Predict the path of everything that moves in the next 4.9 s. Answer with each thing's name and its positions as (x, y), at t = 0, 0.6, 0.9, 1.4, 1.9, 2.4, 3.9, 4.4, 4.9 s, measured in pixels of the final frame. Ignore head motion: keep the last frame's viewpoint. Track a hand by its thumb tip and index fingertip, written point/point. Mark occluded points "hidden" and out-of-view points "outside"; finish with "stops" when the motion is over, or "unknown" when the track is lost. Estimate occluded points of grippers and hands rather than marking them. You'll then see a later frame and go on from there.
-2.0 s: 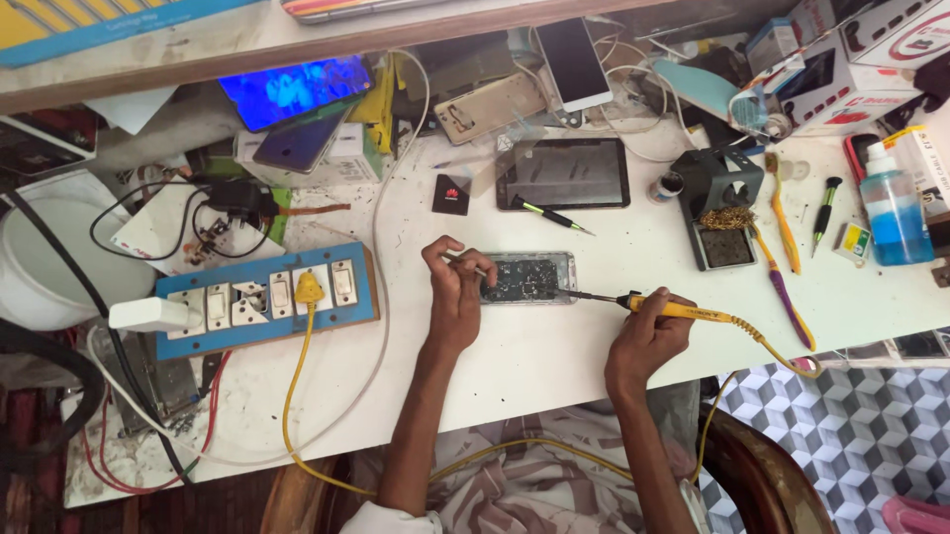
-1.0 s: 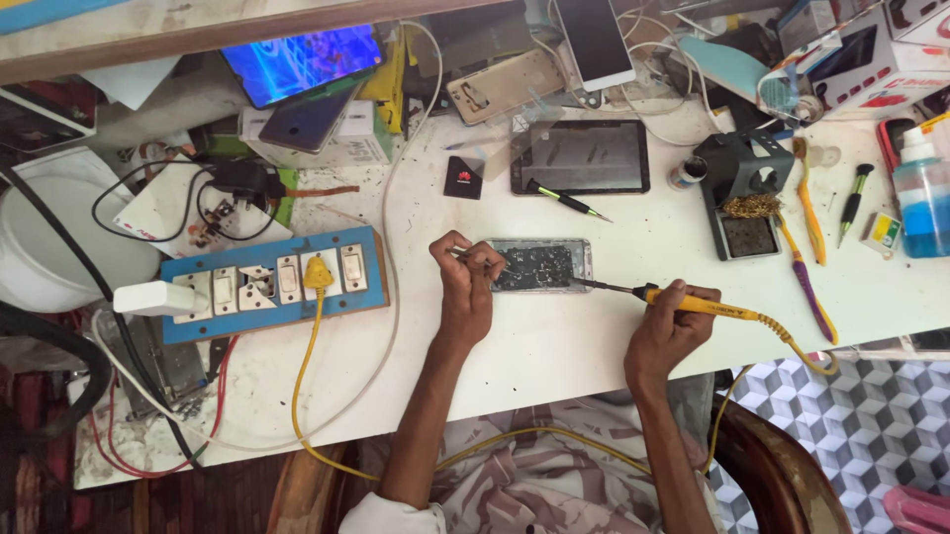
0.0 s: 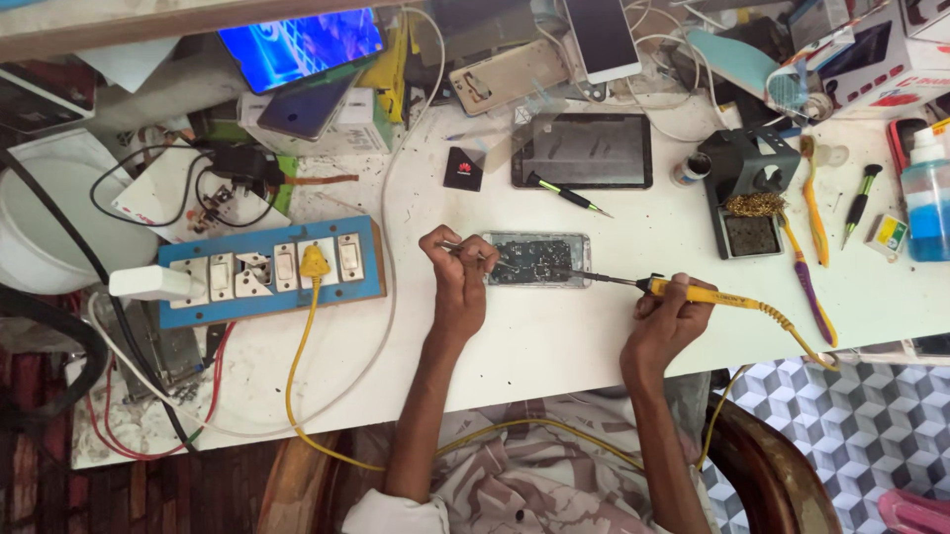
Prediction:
left hand: (471, 245)/(463, 244) (470, 240)/(463, 243) (471, 240)/(462, 246) (477, 249)/(466, 256) (469, 250)/(460, 254) (468, 248)/(458, 252) (469, 253)/(462, 258) (469, 250)/(461, 256) (474, 265)/(465, 270)

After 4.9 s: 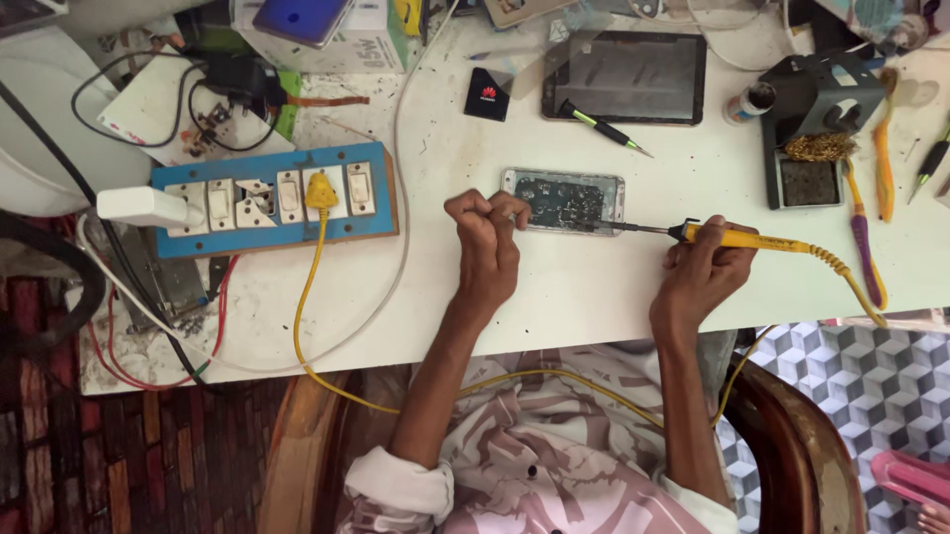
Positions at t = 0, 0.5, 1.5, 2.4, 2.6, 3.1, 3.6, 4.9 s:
yellow soldering iron: (721, 236) (740, 246) (743, 256) (738, 246) stops
metal tweezers: (500, 217) (493, 204) (477, 180) (509, 197) (505, 196) (502, 197) (500, 200) (469, 171)
left hand: (500, 206)/(490, 211) (494, 191)/(484, 189) (478, 166)/(473, 160) (503, 177)/(499, 173) (502, 178)/(496, 175) (501, 187)/(496, 184) (502, 191)/(494, 189) (462, 158)/(456, 154)
right hand: (722, 220)/(710, 232) (743, 228)/(732, 238) (745, 240)/(738, 247) (739, 228)/(727, 237) (737, 228)/(723, 238) stops

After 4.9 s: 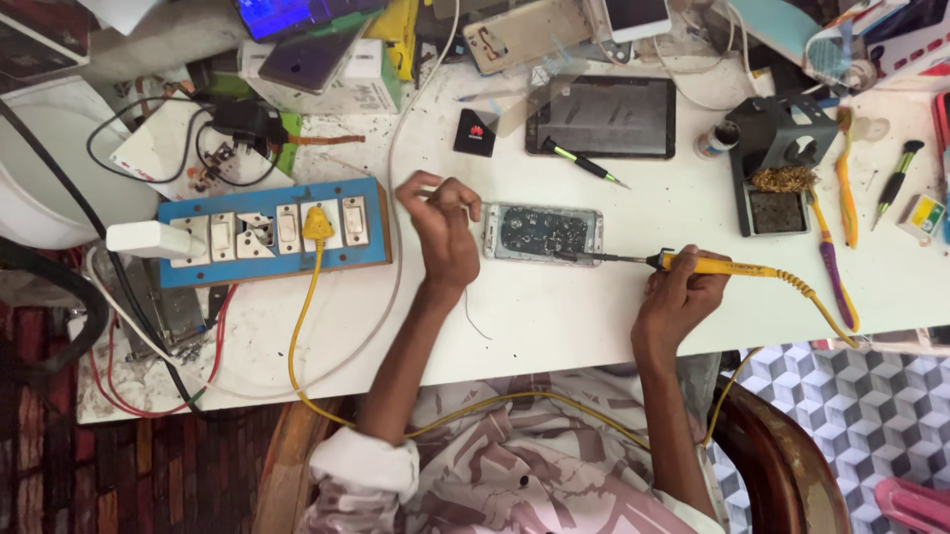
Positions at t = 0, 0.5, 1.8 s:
metal tweezers: (450, 200) (476, 295) (490, 226)
thin solder wire: (469, 316) hidden (436, 239)
left hand: (443, 189)/(439, 186) (442, 278)/(444, 277) (483, 208)/(485, 193)

